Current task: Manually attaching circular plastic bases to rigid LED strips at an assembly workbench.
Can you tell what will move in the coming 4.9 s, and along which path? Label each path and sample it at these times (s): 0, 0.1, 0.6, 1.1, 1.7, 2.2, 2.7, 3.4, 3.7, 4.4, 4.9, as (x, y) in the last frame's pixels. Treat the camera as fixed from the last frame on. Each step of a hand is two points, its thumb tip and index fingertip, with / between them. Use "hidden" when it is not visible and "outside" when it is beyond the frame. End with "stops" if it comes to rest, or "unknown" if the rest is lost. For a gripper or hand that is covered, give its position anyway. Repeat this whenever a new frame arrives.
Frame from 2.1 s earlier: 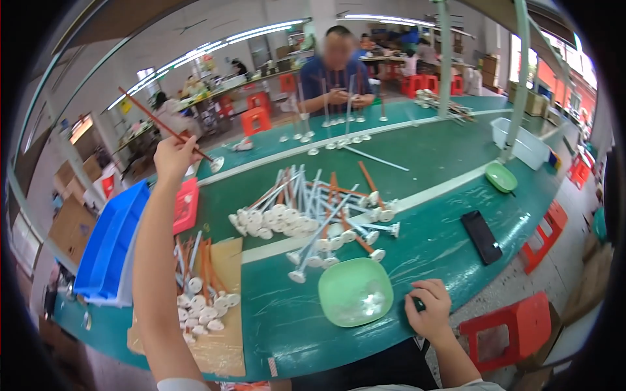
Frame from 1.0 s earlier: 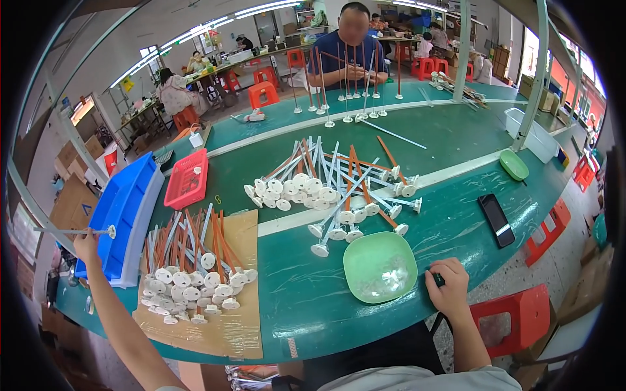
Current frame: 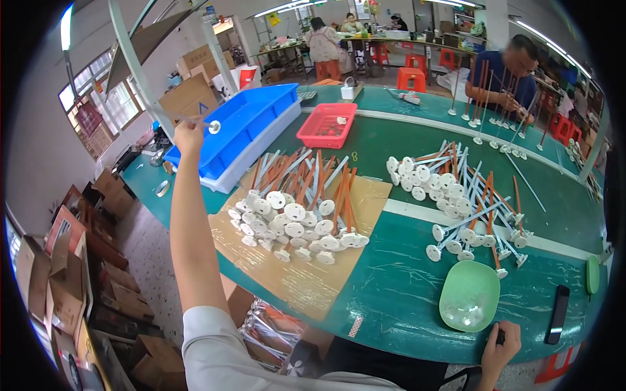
LED strip with round white base: (191, 123) (172, 141) (183, 143) (187, 147) hidden hidden hidden hidden hidden hidden hidden
LED strip with round white base: hidden hidden hidden hidden hidden (522, 226) (470, 251) (478, 250) (475, 261) (461, 219) (466, 217)
left hand: (202, 121)/(200, 120) (189, 138)/(186, 138) (201, 152)/(198, 151) (180, 149)/(179, 150) (352, 216)/(352, 214) (454, 261)/(454, 259) (459, 295)/(462, 281) (446, 307)/(457, 278) (439, 290)/(441, 295) (449, 297)/(463, 280) (453, 312)/(464, 289)
right hand: (500, 327)/(500, 330) (498, 324)/(499, 327) (498, 330)/(499, 331) (493, 328)/(497, 328) (508, 209)/(513, 204) (526, 259)/(525, 260) (465, 268)/(465, 279) (460, 299)/(469, 299) (448, 315)/(466, 317) (463, 301)/(473, 293) (466, 305)/(475, 297)

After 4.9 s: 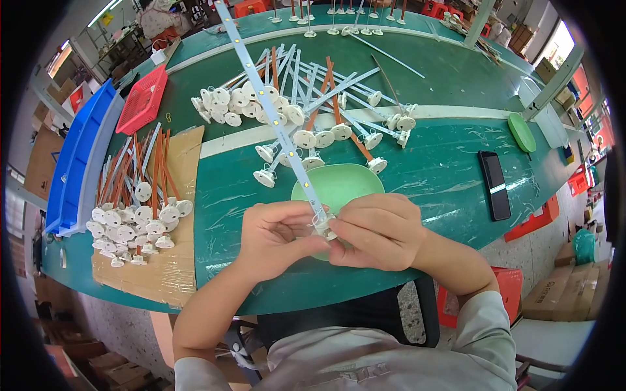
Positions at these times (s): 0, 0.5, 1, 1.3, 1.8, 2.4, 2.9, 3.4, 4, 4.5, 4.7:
LED strip with round white base: (274, 119) (280, 121) (288, 123) (279, 136) (274, 125) (323, 131) (312, 146) (300, 158) (300, 150) (305, 136) (288, 138)
left hand: (322, 246)/(323, 210) (306, 235)/(319, 208) (307, 226)/(319, 199) (304, 219)/(320, 197) (312, 232)/(324, 200) (311, 238)/(332, 204) (305, 233)/(329, 205) (306, 233)/(330, 208) (309, 224)/(331, 204) (311, 230)/(324, 198) (315, 229)/(324, 197)
right hand: (333, 232)/(334, 221) (338, 231)/(338, 238) (329, 230)/(337, 222) (330, 221)/(343, 206) (337, 217)/(338, 206) (337, 232)/(336, 234) (338, 227)/(335, 227) (334, 231)/(331, 232) (332, 228)/(332, 219) (330, 226)/(334, 217) (331, 220)/(332, 212)

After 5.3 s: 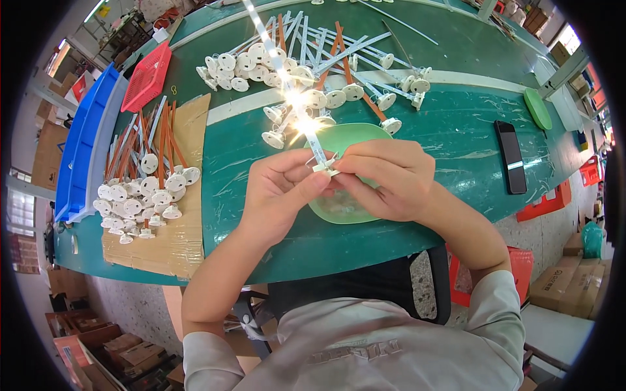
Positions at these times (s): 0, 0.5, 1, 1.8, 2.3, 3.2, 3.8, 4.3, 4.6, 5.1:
LED strip with round white base: (287, 83) (265, 86) (223, 100) (209, 96) (180, 226) (246, 307) (260, 320) (265, 330) (269, 322) (112, 262)
left hand: (319, 176)/(329, 152) (304, 163)/(303, 123) (315, 166)/(305, 130) (318, 177)/(307, 139) (286, 245)/(264, 219) (328, 330)/(302, 293) (339, 338)/(316, 308) (336, 366)/(315, 324) (338, 359)/(320, 320) (203, 276)/(170, 235)
right hand: (342, 174)/(343, 166) (346, 151)/(342, 142) (365, 166)/(362, 159) (363, 171)/(357, 167) (363, 176)/(359, 173) (354, 310)/(354, 309) (358, 322)/(356, 322) (348, 333)/(353, 337) (354, 320)/(356, 326) (395, 276)/(421, 269)

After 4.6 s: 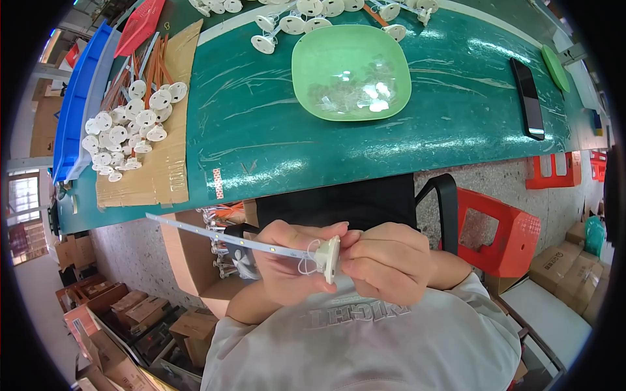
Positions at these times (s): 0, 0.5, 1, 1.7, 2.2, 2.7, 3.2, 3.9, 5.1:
LED strip with round white base: (243, 242) (87, 189) (88, 130) hidden hidden hidden hidden hidden hidden
LED strip with round white base: hidden hidden hidden outside (320, 77) (259, 98) (234, 110) (186, 88) (220, 208)
left hand: (326, 298)/(306, 243) (176, 192)/(146, 151) (85, 138)/(83, 142) (74, 187)/(79, 176) (335, 230)/(342, 190) (314, 241)/(327, 185) (311, 226)/(308, 185) (280, 157)/(272, 134) (309, 253)/(287, 164)
right hand: (349, 248)/(350, 253) (401, 189)/(435, 178) (446, 89)/(484, 120) outside (342, 223)/(342, 217) (343, 218)/(363, 212) (345, 207)/(347, 208) (374, 64)/(366, 61) (347, 224)/(351, 222)

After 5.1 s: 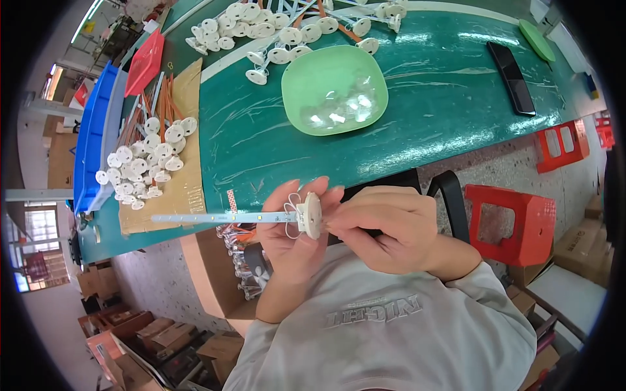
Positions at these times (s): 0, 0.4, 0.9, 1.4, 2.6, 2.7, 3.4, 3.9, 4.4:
LED strip with round white base: (233, 218) (220, 223) (235, 242) (184, 209) (112, 153) stops
LED strip with round white base: hidden hidden hidden hidden (297, 14) (294, 17) (270, 25) (263, 90) (263, 108)
left hand: (307, 248)/(284, 176) (312, 260)/(293, 192) (329, 279)/(297, 217) (278, 227)/(256, 174) (116, 185)/(121, 188) (115, 189)/(119, 191) (228, 221)/(231, 213) (332, 220)/(331, 180) (313, 221)/(317, 193)
right hand: (339, 221)/(339, 217) (344, 237)/(336, 234) (346, 239)/(348, 238) (324, 232)/(322, 224) (323, 26)/(319, 18) (305, 37)/(296, 27) (269, 54)/(277, 45) (357, 213)/(342, 208) (354, 212)/(350, 210)

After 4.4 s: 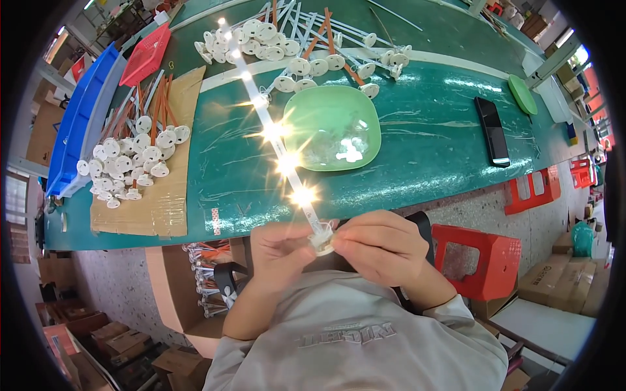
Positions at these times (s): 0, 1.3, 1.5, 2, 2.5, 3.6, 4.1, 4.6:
LED strip with round white base: (274, 135) (172, 145) (173, 147) (171, 145) (163, 187) (206, 257) (196, 251) (88, 149)
left hand: (302, 248)/(308, 223) (258, 214)/(243, 181) (261, 212)/(247, 181) (257, 203)/(247, 176) (275, 224)/(252, 193) (306, 327)/(285, 254) (305, 305)/(278, 240) (82, 158)/(82, 155)
right hand: (341, 244)/(341, 242) (314, 132)/(316, 129) (329, 130)/(332, 126) (348, 125)/(346, 121) (355, 154)/(350, 148) (325, 285)/(326, 287) (315, 266)/(313, 263) (399, 173)/(400, 170)

